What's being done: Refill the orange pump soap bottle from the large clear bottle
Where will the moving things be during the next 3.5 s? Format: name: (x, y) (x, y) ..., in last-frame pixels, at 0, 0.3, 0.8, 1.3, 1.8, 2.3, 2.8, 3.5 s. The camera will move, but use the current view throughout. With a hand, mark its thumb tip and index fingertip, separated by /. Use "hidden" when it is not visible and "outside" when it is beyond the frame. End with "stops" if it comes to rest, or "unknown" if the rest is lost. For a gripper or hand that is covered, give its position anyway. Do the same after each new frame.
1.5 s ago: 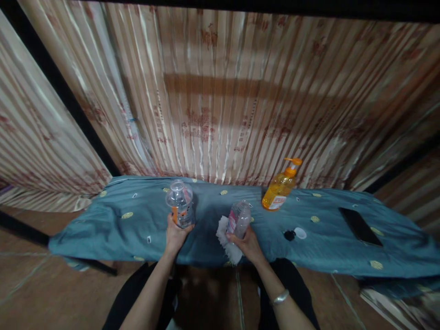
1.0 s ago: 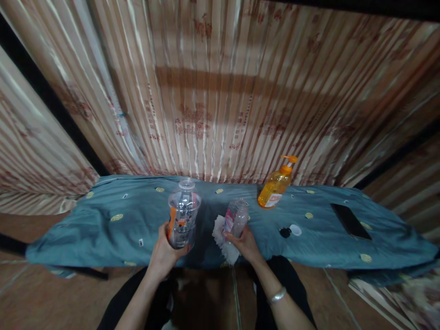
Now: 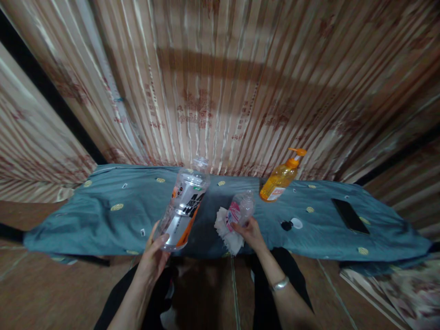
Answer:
large clear bottle with silver and orange label: (184, 209) (187, 212) (189, 219) (189, 222) (186, 223) (184, 223) (182, 224) (179, 228)
left hand: (168, 232)/(167, 219) (166, 229)/(171, 216) (164, 224)/(171, 216) (164, 226)/(168, 218) (163, 226)/(167, 216) (158, 229)/(158, 217) (159, 230)/(153, 212) (155, 239)/(149, 219)
right hand: (228, 221)/(233, 218) (230, 219)/(236, 214) (229, 220)/(234, 214) (228, 222)/(231, 209) stops

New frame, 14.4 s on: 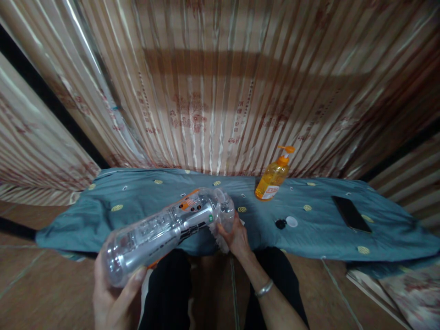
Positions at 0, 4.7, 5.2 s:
large clear bottle with silver and orange label: (162, 235) hidden (172, 233)

